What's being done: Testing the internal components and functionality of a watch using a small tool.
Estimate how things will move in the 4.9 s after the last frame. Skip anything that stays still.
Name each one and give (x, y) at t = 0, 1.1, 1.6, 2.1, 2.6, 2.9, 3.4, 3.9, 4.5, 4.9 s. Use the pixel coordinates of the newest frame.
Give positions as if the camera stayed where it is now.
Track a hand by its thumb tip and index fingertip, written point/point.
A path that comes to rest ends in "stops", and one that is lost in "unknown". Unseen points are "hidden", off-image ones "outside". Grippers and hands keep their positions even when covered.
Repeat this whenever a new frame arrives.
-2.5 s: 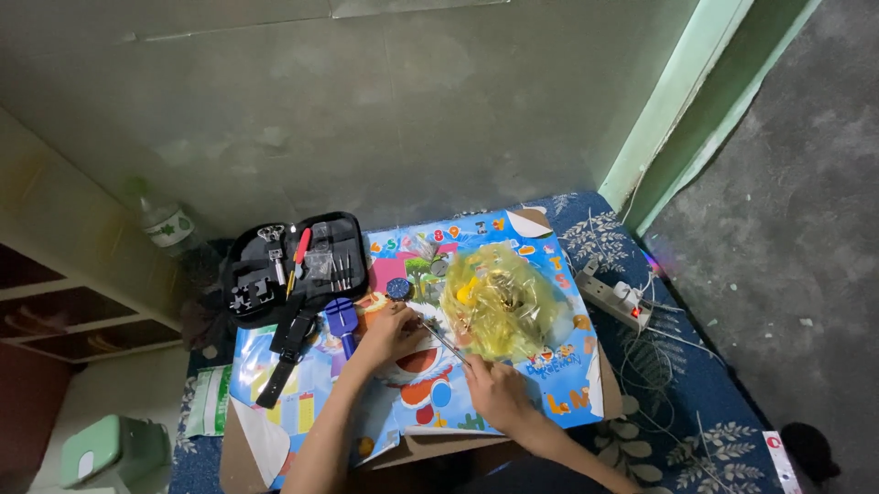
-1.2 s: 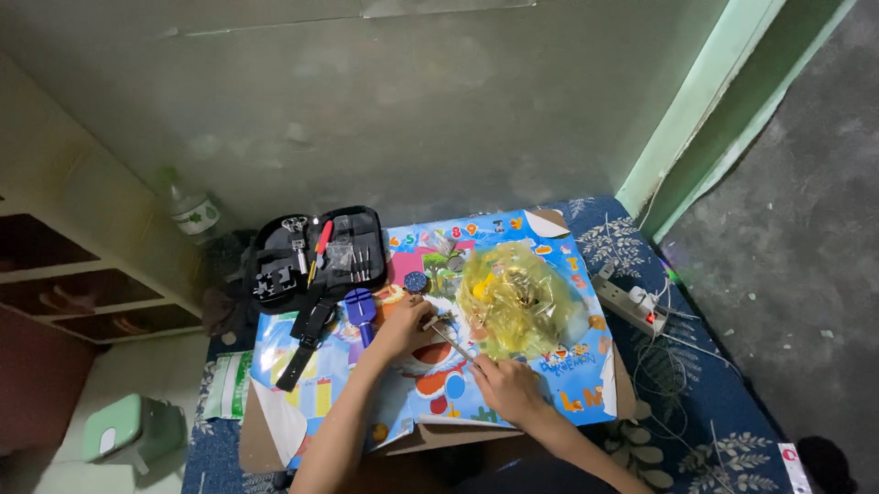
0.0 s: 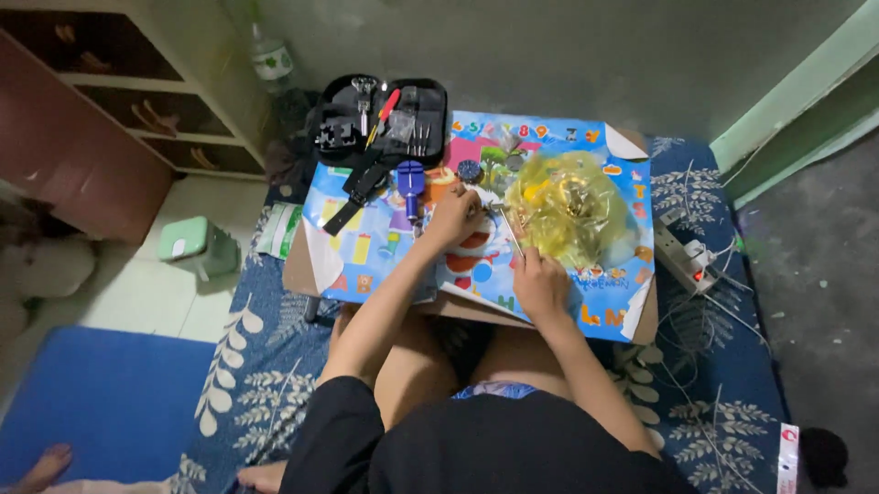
small metal watch hammer: (514, 236) (510, 243) (514, 246) (520, 252) (501, 237) (499, 235) (499, 217) (514, 219) (497, 213) (494, 216)
small metal watch piece: (488, 209) (480, 210) (480, 210) (480, 210) (480, 210) hidden hidden hidden (472, 202) (468, 203)
left hand: (481, 215)/(476, 206) (326, 245)/(297, 226) (347, 240)/(324, 232) (350, 241)/(325, 233) (420, 232)/(425, 206) (463, 217)/(475, 191) (475, 200)/(472, 190) (478, 196)/(478, 191) (480, 197)/(466, 198) (475, 198)/(473, 193)
right hand: (517, 256)/(524, 260) (511, 267)/(523, 262) (508, 268)/(523, 267) (516, 269)/(525, 271) (505, 258)/(514, 256) (511, 253)/(511, 251) (507, 238)/(511, 218) (519, 238)/(518, 238) (510, 237)/(511, 237) (502, 242)/(506, 243)

